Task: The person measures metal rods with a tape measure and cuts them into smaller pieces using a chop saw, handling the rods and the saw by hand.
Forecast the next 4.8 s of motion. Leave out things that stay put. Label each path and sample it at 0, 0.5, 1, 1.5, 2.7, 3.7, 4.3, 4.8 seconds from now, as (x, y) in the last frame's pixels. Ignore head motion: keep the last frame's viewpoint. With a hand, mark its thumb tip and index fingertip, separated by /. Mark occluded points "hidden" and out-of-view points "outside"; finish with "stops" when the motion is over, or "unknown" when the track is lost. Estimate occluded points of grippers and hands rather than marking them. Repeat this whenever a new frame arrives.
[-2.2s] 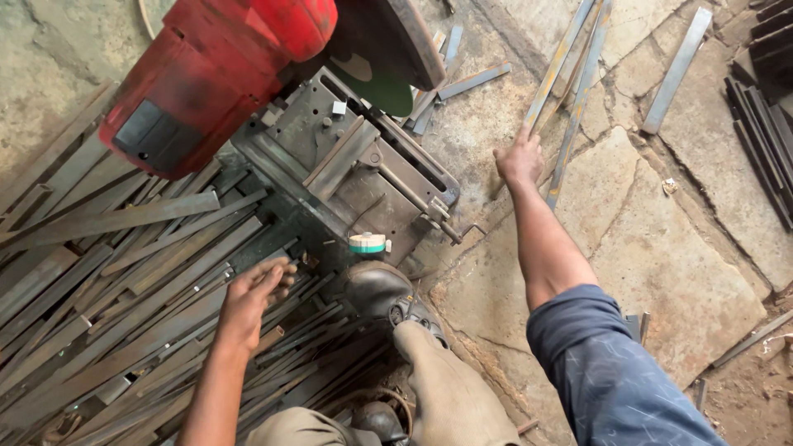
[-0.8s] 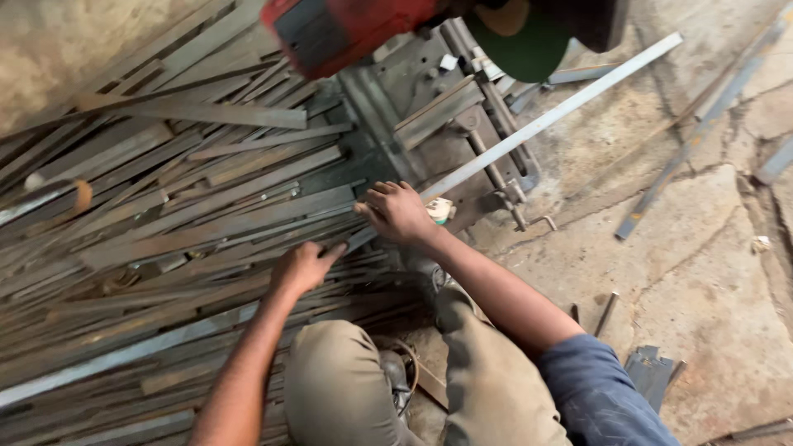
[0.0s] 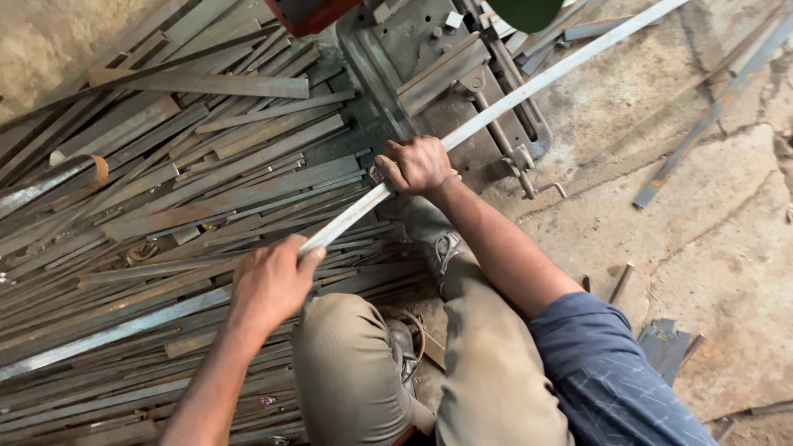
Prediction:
long flat steel strip with yellow marks: (456, 138) (464, 154) (417, 168) (424, 185) (406, 194) (473, 171) (452, 172) (481, 171)
white and green tape measure: (452, 184) (452, 184) (452, 184) (452, 184) (476, 199) (452, 190) (422, 172) (457, 172)
small piece of white chalk: hidden hidden hidden hidden hidden hidden (632, 179) (612, 179)
left hand: (317, 249)/(305, 254) (307, 236)/(302, 219) (309, 216)/(298, 209) (317, 226)/(314, 206) (503, 217)/(472, 182) (468, 202)/(464, 169) (436, 170)/(431, 167) (474, 169)/(465, 167)
right hand: (378, 161)/(393, 161) (371, 183)/(398, 171) (444, 202)/(438, 193) (470, 213)/(471, 198) (511, 190)/(497, 191) (481, 202)/(477, 187) (638, 179)/(641, 166) (614, 183)/(619, 176)

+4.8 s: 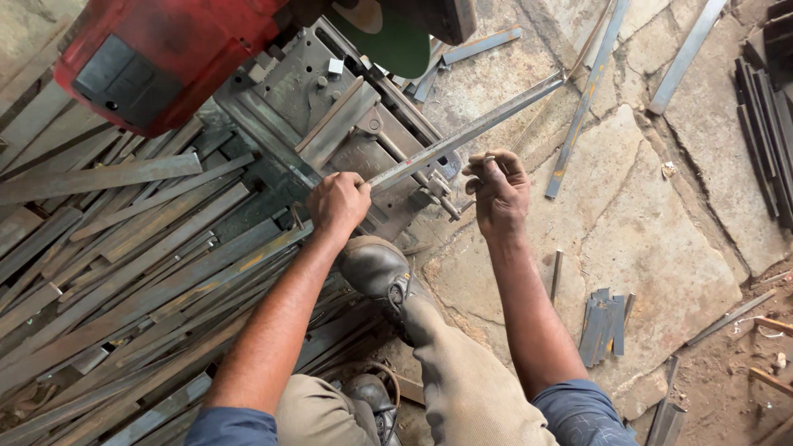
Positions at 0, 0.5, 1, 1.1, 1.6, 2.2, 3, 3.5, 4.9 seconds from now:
long flat steel strip with yellow marks: (375, 185) (374, 185) (377, 180) (374, 180) (355, 194) (352, 199) (350, 206) (350, 210) (385, 161)
white and green tape measure: (352, 192) (351, 192) (351, 187) (348, 188) (313, 204) (311, 208) (308, 218) (310, 222) (276, 199)
small piece of white chalk: (489, 160) (473, 162) (477, 157) (488, 146) (472, 126) hidden hidden hidden hidden
left hand: (368, 185)/(360, 185) (364, 185)/(358, 184) (368, 180)/(357, 177) (366, 183)/(352, 178) (339, 202)/(321, 195) (342, 206)/(322, 199) (333, 212)/(320, 208) (335, 215)/(322, 213) (296, 198)/(286, 193)
right hand: (491, 163)/(492, 155) (475, 168)/(476, 162) (478, 160)/(479, 156) (490, 148)/(491, 145) (472, 126)/(474, 126) (475, 123)/(476, 134) (382, 192)/(382, 187) (394, 189)/(393, 198) (511, 110)/(503, 113)

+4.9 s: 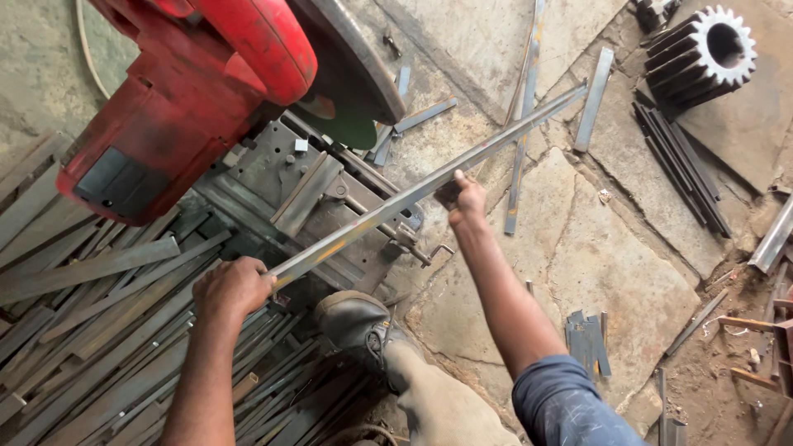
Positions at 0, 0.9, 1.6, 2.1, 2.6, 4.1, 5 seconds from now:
long flat steel strip with yellow marks: (353, 232) (338, 263) (325, 273) (338, 264) (344, 265) (312, 287) (356, 258)
white and green tape measure: (254, 281) (260, 303) (266, 303) (266, 305) (263, 310) (235, 327) (266, 307)
left hand: (274, 278)/(264, 276) (260, 309)/(256, 300) (266, 309)/(257, 304) (269, 310)/(263, 300) (270, 311)/(260, 311) (217, 338)/(217, 330) (290, 301)/(263, 308)
right hand: (457, 172)/(450, 175) (390, 241)/(387, 234) (344, 269)/(344, 270) (419, 224)/(417, 218) (410, 217)/(410, 215) (254, 327)/(251, 321) (366, 275)/(364, 264)

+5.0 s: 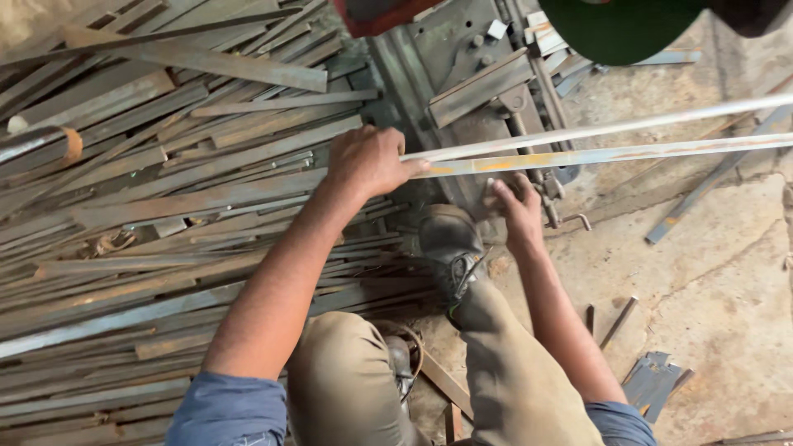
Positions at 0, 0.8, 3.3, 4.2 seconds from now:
long flat steel strip with yellow marks: (502, 164) (497, 181) (351, 115) (336, 118)
white and green tape measure: (385, 160) (456, 157) (481, 123) (481, 123)
left hand: (424, 170)/(394, 162) (487, 127)/(467, 107) (320, 140)/(306, 140) (319, 135)/(308, 134)

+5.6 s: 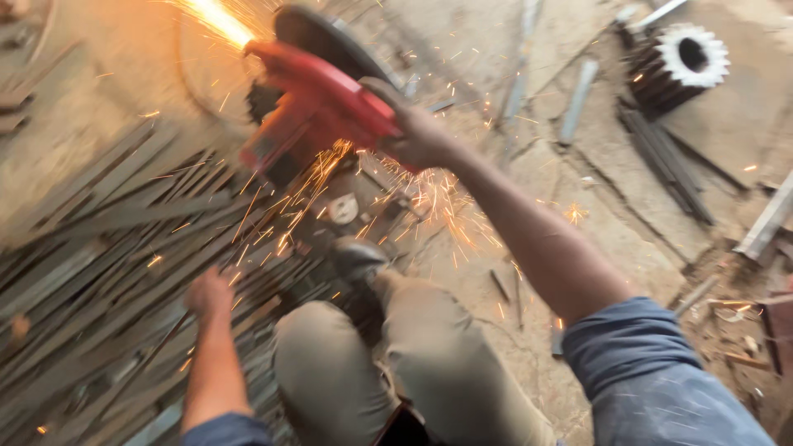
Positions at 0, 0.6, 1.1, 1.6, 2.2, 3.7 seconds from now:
long flat steel strip with yellow marks: (235, 270) (242, 243) (266, 225) (256, 242) (250, 247) (230, 262)
red chop saw: (322, 102) (318, 114) (282, 84) (296, 98) (291, 117) (299, 117)
left hand: (230, 270)/(219, 276) (228, 270)/(217, 278) (245, 266)/(218, 258) (243, 274)/(227, 268) (240, 265)/(229, 263) (207, 302)/(191, 299)
right hand: (379, 145)/(366, 80) (381, 165)/(373, 109) (278, 50)/outside (297, 52)/(314, 63) (343, 128)/(328, 56) (362, 140)/(343, 73)

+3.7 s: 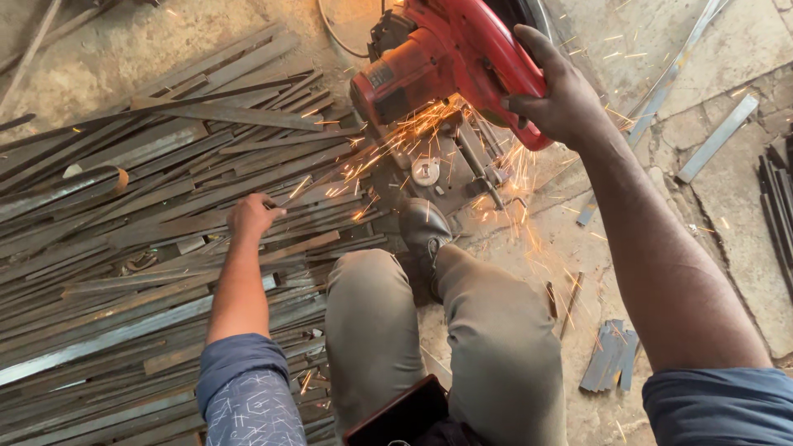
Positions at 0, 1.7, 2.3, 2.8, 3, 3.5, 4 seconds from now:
long flat steel strip with yellow marks: (316, 183) (357, 161) (359, 159) (362, 157) (361, 156) stops
red chop saw: (456, 62) (443, 47) (450, 59) (456, 62) (457, 64) stops
left hand: (286, 212)/(274, 204) (312, 199)/(301, 186) (326, 184)/(318, 180) (326, 182)/(318, 179) stops
right hand: (511, 106)/(522, 27) outside/(498, 5) (502, 83)/outside (504, 88)/(519, 9) (509, 93)/(527, 14) (512, 105)/(519, 41) (511, 121)/(525, 46)

